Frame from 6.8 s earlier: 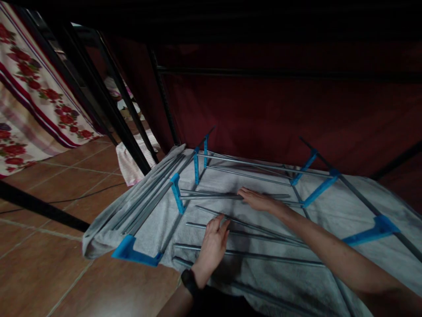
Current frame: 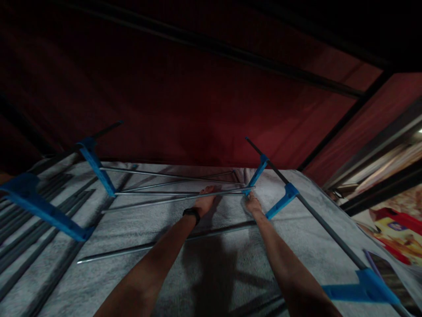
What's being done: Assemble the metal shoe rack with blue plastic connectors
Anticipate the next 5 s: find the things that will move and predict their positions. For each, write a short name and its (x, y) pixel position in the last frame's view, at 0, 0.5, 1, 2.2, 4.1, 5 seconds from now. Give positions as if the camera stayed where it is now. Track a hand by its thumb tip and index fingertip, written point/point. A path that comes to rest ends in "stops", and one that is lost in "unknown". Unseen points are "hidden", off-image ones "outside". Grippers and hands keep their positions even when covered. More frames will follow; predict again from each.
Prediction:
metal side frame with blue connectors: (298, 225) (298, 226) (295, 230) hidden (280, 219) (285, 231)
silver metal rod: (181, 193) (179, 193) (177, 194) (180, 198) (184, 198) (179, 202)
silver metal rod: (178, 199) (178, 199) (178, 199) (154, 214) (152, 217) (153, 233)
left hand: (214, 197)/(221, 191) (210, 198)/(218, 194) (210, 199)/(219, 195) (204, 205)/(210, 197) (189, 205)/(196, 195) (185, 218)/(196, 209)

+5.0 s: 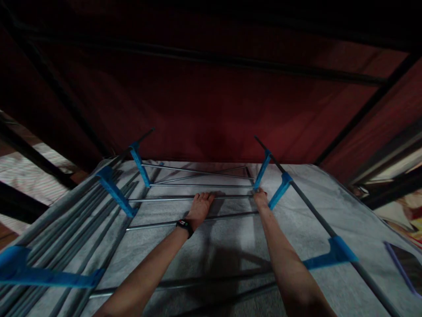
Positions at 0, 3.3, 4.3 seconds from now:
metal side frame with blue connectors: (117, 195) (101, 224) (98, 225)
metal side frame with blue connectors: (295, 217) (284, 203) (284, 203)
silver metal rod: (193, 198) (208, 217) (211, 216)
left hand: (206, 203)/(214, 197) (135, 219)/(136, 207) (135, 218)/(138, 212)
right hand: (253, 193)/(255, 189) (187, 219)/(176, 214) (189, 216)/(178, 210)

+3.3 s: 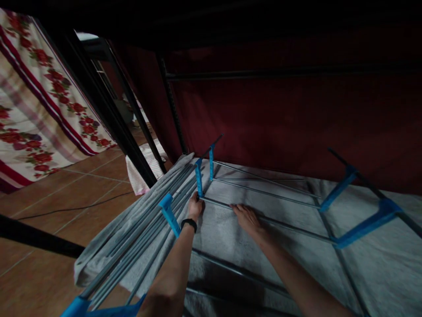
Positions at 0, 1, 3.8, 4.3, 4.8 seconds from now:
metal side frame with blue connectors: (373, 233) (373, 233) (393, 251) (394, 252) (396, 255)
right hand: (241, 214)/(231, 207) (242, 212)/(232, 204) (384, 310)/(374, 304) (384, 312)/(375, 309) (377, 316)/(374, 307)

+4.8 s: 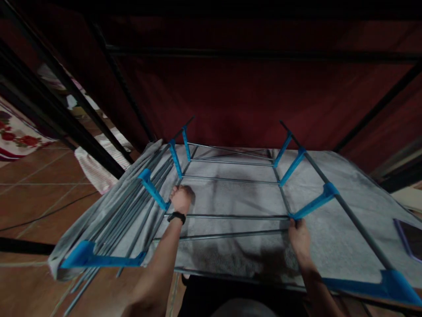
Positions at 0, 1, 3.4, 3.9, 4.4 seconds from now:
silver metal rod: (228, 217) (228, 217) (235, 213) (228, 209) (225, 208)
right hand: (292, 219)/(293, 216) (261, 242)/(253, 231) (222, 214)/(208, 209) (221, 214)/(215, 206) (301, 233)/(297, 221)

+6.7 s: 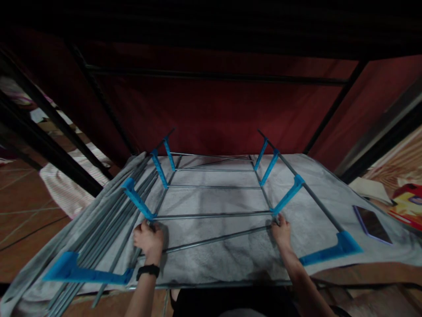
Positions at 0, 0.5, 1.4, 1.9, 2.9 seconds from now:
silver metal rod: (214, 187) (214, 184) (210, 181) (209, 182) (207, 180)
left hand: (156, 224)/(146, 222) (190, 196)/(195, 190) (219, 187)/(224, 186) (218, 188)/(222, 187) (218, 172)/(222, 169)
right hand: (274, 222)/(277, 215) (261, 203)/(263, 193) (265, 195)/(264, 188) (263, 195)/(263, 187) (252, 177)/(254, 174)

